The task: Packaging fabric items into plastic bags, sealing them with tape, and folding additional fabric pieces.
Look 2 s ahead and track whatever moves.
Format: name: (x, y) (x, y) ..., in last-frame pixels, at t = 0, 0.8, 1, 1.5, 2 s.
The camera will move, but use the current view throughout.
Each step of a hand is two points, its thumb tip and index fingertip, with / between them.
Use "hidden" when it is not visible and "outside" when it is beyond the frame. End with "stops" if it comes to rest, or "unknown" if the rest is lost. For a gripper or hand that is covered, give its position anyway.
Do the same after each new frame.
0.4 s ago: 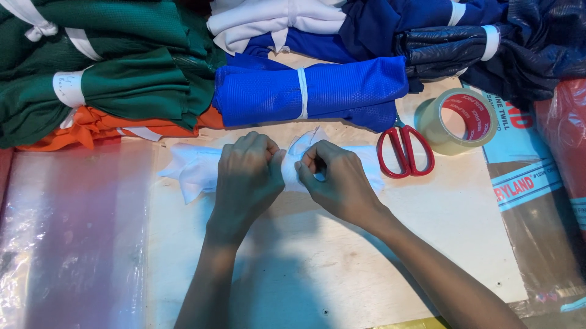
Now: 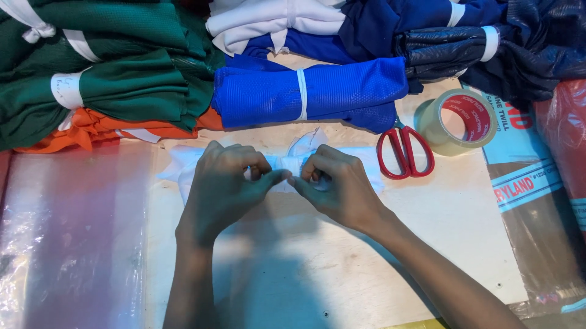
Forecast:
left hand: (285, 176)/(268, 179) (281, 194)/(265, 187) (273, 181)/(267, 180) (272, 167)/(272, 154) (280, 167)/(275, 163)
right hand: (297, 179)/(304, 181) (295, 199)/(304, 191) (297, 189)/(304, 185) (300, 171)/(306, 156) (302, 174)/(295, 164)

